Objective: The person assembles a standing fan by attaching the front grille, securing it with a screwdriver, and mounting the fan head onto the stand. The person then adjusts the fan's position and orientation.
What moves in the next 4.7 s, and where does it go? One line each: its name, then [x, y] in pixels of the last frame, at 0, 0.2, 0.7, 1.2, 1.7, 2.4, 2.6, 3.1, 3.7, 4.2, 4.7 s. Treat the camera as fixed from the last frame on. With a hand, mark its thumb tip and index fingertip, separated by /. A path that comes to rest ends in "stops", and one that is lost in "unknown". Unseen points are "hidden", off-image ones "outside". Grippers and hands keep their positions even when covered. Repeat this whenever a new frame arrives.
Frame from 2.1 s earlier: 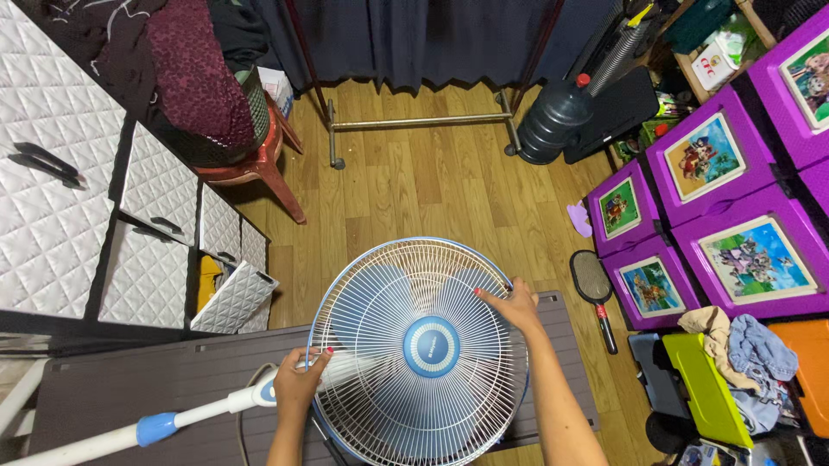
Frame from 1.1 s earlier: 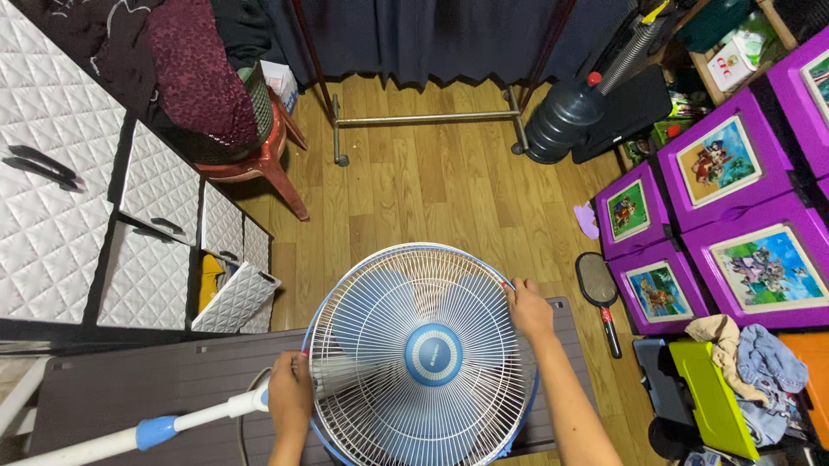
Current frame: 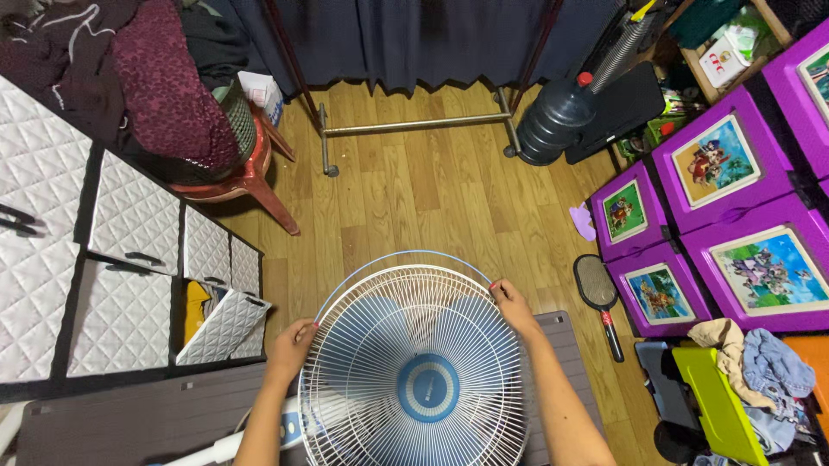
thin blue fan rim ring: [412, 252] [412, 251] [416, 263] stops
left hand: [315, 326]/[317, 323] [314, 320]/[314, 313] [312, 328]/[317, 314] [313, 329]/[319, 317] [312, 334]/[318, 319] [301, 361]/[299, 348] [302, 363]/[301, 350] [300, 366]/[300, 353] [300, 382]/[297, 368] [298, 398]/[294, 381] [295, 420]/[294, 408]
right hand: [494, 288]/[491, 292] [494, 289]/[491, 293] [500, 295]/[495, 295] [500, 296]/[496, 297] [499, 300]/[496, 305] [510, 315]/[506, 314] [509, 316]/[505, 315] [508, 315]/[504, 317] [514, 322]/[509, 322] [515, 326]/[510, 328] [523, 339]/[519, 340]

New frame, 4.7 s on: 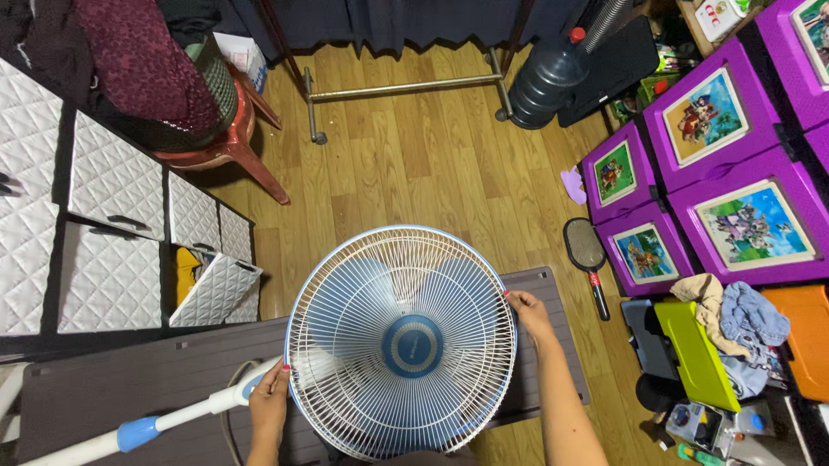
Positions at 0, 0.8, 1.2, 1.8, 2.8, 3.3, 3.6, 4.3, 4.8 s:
white and blue standing fan: [400, 343] [400, 348] [403, 344] [407, 345] [404, 334] [410, 335] [408, 334] stops
thin blue fan rim ring: [402, 225] [406, 230] [406, 228] [409, 231] [407, 225] [418, 226] [419, 227] [405, 228] [401, 222]
left hand: [286, 370]/[286, 360] [295, 401]/[295, 390] [307, 415]/[310, 405] [320, 428]/[324, 420] [341, 446]/[338, 433] [351, 447]/[348, 433] [350, 445]/[347, 433] [349, 444]/[353, 436] [385, 459]/[386, 452]
right hand: [506, 291]/[501, 292] [518, 334]/[510, 332] [520, 363]/[512, 361] [522, 384]/[513, 383] [501, 411]/[504, 390] [505, 410]/[506, 398] [503, 411]/[497, 409] [489, 422]/[491, 407] [490, 416]/[491, 403]

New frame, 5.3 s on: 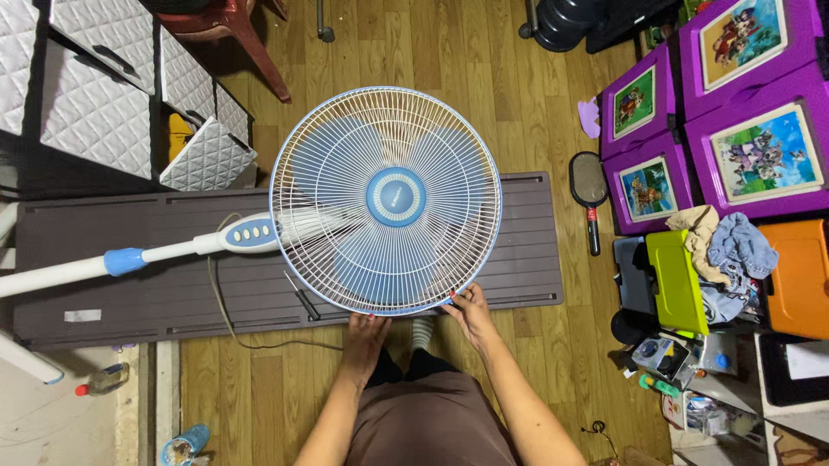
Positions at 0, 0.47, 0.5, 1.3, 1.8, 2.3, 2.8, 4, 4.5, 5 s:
left hand: [371, 313]/[368, 299] [374, 313]/[368, 298] [374, 313]/[369, 298] [366, 311]/[370, 304] [384, 310]/[371, 299] [389, 317]/[373, 306] stops
right hand: [454, 293]/[457, 283] [455, 293]/[457, 283] [455, 293]/[457, 282] [448, 292]/[450, 283] [446, 293]/[449, 282] [436, 303]/[452, 287] [439, 305]/[456, 291] [451, 300]/[450, 296] stops

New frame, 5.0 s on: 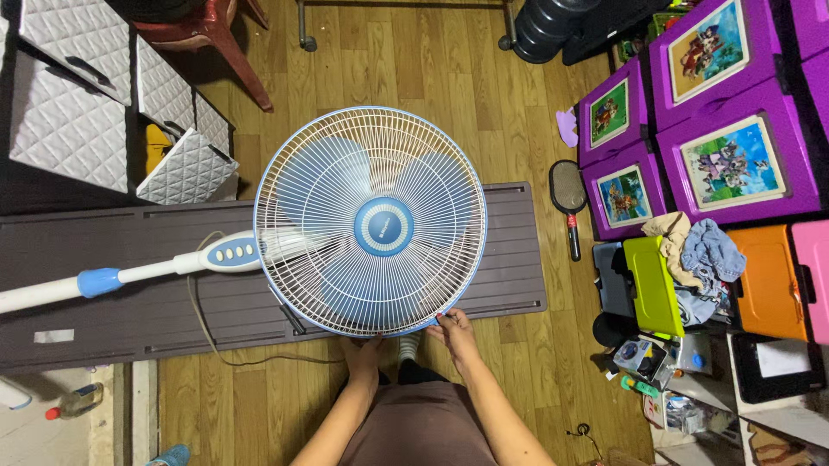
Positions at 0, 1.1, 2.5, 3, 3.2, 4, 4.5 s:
thin blue fan rim ring: [370, 106] [351, 105] [380, 111] [381, 118] [378, 116] [354, 115] [333, 109]
black-handled screwdriver: [289, 316] [289, 316] [289, 316] [289, 316] [289, 316] [289, 316] [271, 312]
left hand: [378, 334]/[353, 322] [314, 315]/[310, 310] [252, 241]/[255, 238] [285, 247]/[255, 244] [284, 247]/[256, 243] [235, 249]/[239, 248] [291, 314]/[272, 319]
right hand: [439, 316]/[439, 312] [444, 304]/[443, 302] [488, 224]/[485, 222] [425, 134]/[423, 139] [421, 132]/[421, 141] [442, 134]/[443, 133] [443, 166]/[450, 163]

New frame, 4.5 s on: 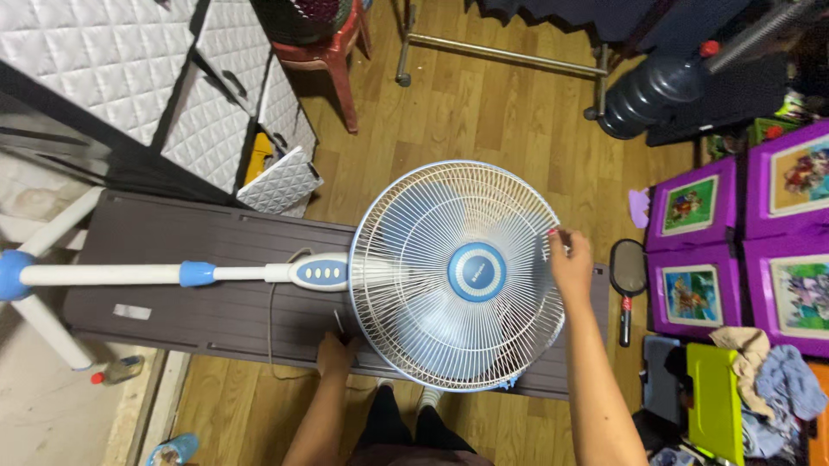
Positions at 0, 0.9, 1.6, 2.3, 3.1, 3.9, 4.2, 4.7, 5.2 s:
white and blue standing fan: [460, 274] [477, 273] [472, 267] [461, 262] stops
thin blue fan rim ring: [460, 160] [517, 172] [535, 176] [529, 175] [540, 179] [541, 180] [543, 180] stops
black-handled screwdriver: [342, 331] [477, 343] [552, 419] [496, 419] [487, 403] [502, 416] [497, 408] stops
left hand: [358, 338]/[339, 337] [480, 346]/[466, 321] [508, 392]/[532, 374] [497, 384]/[519, 366] [506, 380]/[521, 367] stops
right hand: [552, 234]/[557, 231] [521, 358]/[516, 324] [540, 422]/[531, 416] [474, 426]/[466, 426] [466, 408]/[456, 401] [477, 407]/[469, 411] [474, 407]/[471, 411] [480, 407]/[475, 413] [481, 408]/[475, 408]

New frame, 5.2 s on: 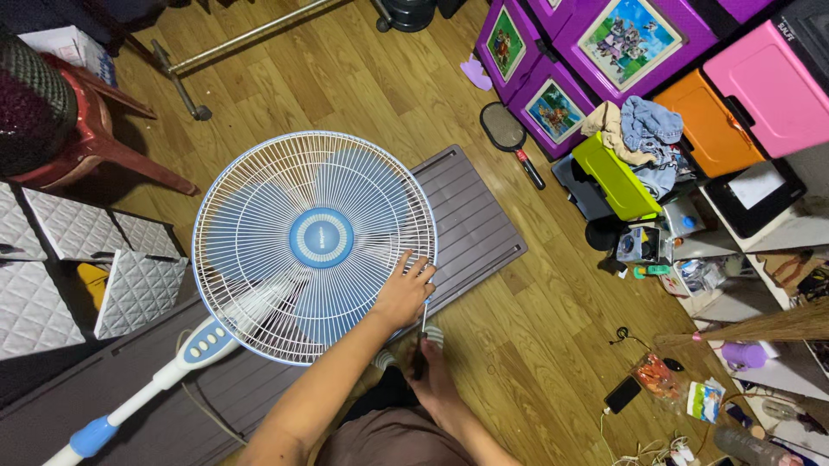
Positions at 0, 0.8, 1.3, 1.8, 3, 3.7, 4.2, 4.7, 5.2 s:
thin blue fan rim ring: [311, 131] [312, 129] [317, 132] [313, 130] [328, 132] stops

